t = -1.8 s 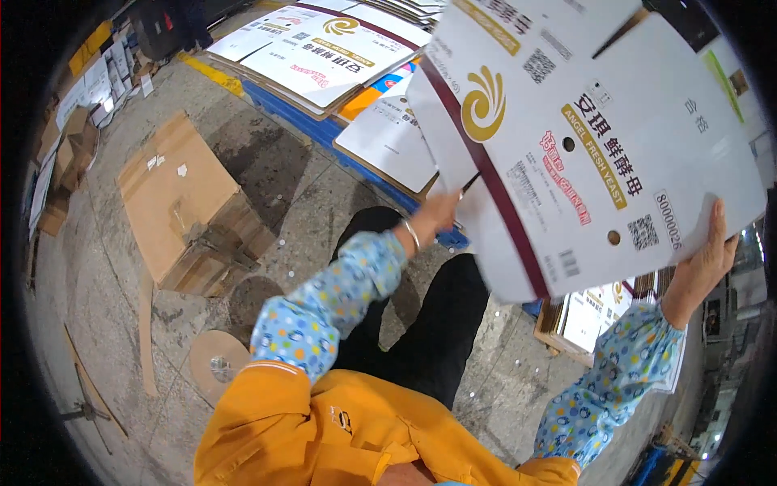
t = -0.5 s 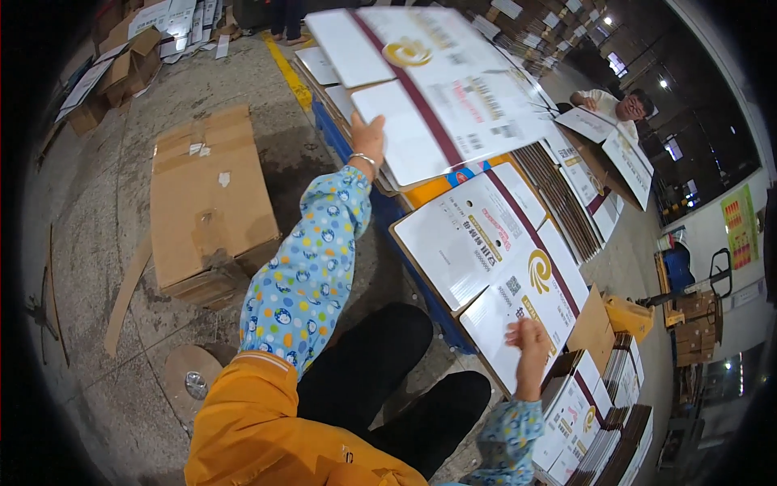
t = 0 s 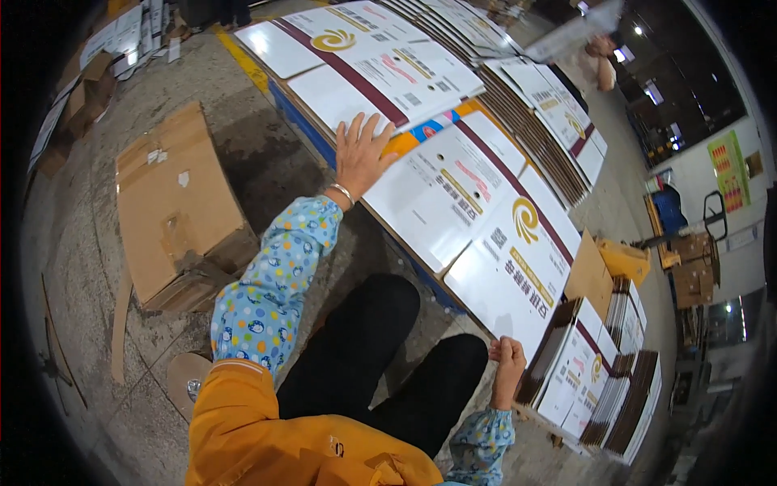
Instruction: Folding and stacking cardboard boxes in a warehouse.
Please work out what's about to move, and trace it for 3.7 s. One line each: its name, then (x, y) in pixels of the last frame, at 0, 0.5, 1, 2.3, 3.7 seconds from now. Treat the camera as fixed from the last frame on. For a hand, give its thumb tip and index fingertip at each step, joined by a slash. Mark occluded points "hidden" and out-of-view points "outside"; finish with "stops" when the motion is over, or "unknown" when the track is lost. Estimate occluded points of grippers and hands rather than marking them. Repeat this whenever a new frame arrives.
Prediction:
white printed cardboard box: (483, 221) (507, 238) (508, 253) (509, 297) (570, 394)
left hand: (386, 144)/(379, 117) (383, 186)/(382, 168) (371, 233)/(373, 193) (344, 295)/(333, 236) (450, 209)/(430, 177)
right hand: (508, 341)/(501, 341) (531, 359)/(539, 357) (517, 355)/(532, 354) (478, 398)/(522, 386) (608, 376)/(603, 368)

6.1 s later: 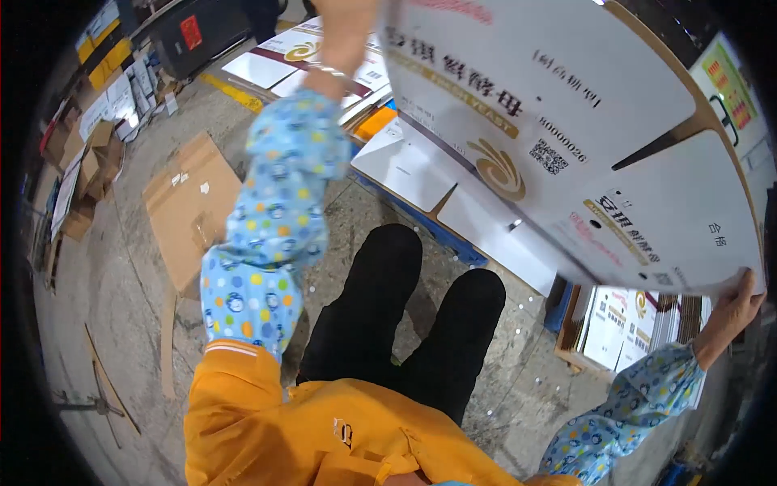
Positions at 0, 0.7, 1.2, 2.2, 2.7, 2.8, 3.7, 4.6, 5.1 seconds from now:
white printed cardboard box: (571, 152) (589, 137) (428, 32) (346, 65) (354, 65) stops
white printed cardboard box: (455, 200) (455, 200) (455, 200) (455, 200) (490, 167) (483, 170) (480, 207) (469, 211) (487, 220)
left hand: outside (473, 225)/(490, 221) (313, 105)/(310, 97) (356, 125)/(356, 108) (378, 178)/(369, 160) (378, 178)/(369, 161) (347, 250)/(342, 206) (358, 257)/(350, 204) (357, 257)/(348, 203)

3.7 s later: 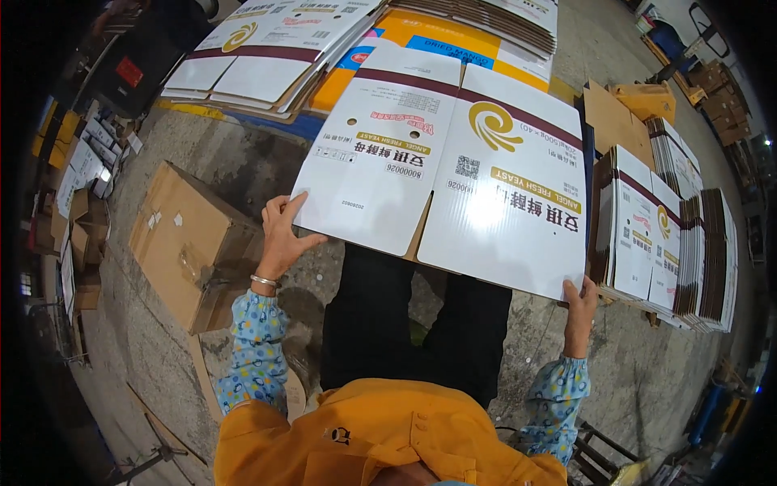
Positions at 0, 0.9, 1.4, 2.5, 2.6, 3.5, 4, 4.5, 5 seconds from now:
white printed cardboard box: (449, 160) (438, 168) (462, 174) (478, 148) (470, 154) (470, 146) (473, 150) (484, 155) (548, 179)
left hand: (324, 239)/(304, 193) (338, 242)/(311, 189) (335, 243)/(308, 189) (311, 210)/(285, 177) (301, 194)/(281, 165) (318, 71)/(295, 84) (316, 69)/(292, 84) (318, 60)/(289, 88) (280, 18)/(275, 50)
right hand: (570, 279)/(579, 272) (538, 304)/(578, 266) (531, 304)/(574, 266) (564, 292)/(608, 252) (581, 285)/(616, 241) (663, 209)/(647, 201) (668, 206)/(651, 214) (673, 206)/(659, 207) (749, 262)/(738, 233)

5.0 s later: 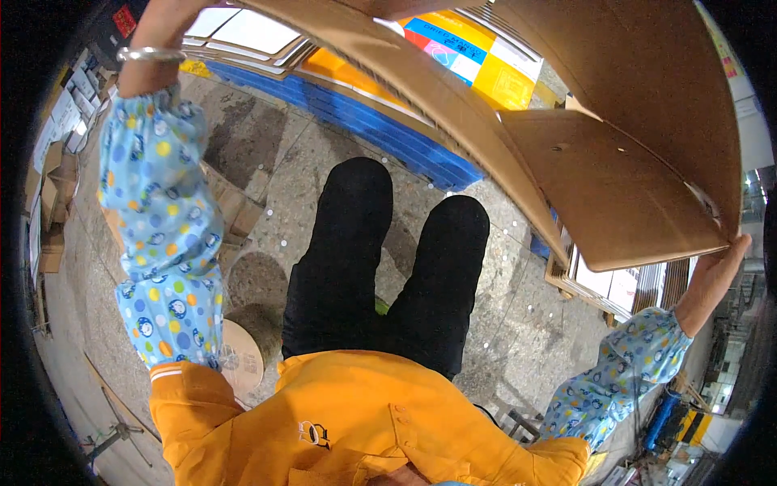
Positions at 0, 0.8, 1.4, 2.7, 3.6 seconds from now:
white printed cardboard box: (546, 109) (591, 82) (587, 53) outside outside
left hand: outside (441, 115)/(447, 135) (475, 148)/(479, 148) (314, 48)/(322, 23) (377, 106)/(390, 82)
right hand: (741, 239)/(728, 214) (755, 209)/(749, 201) unknown

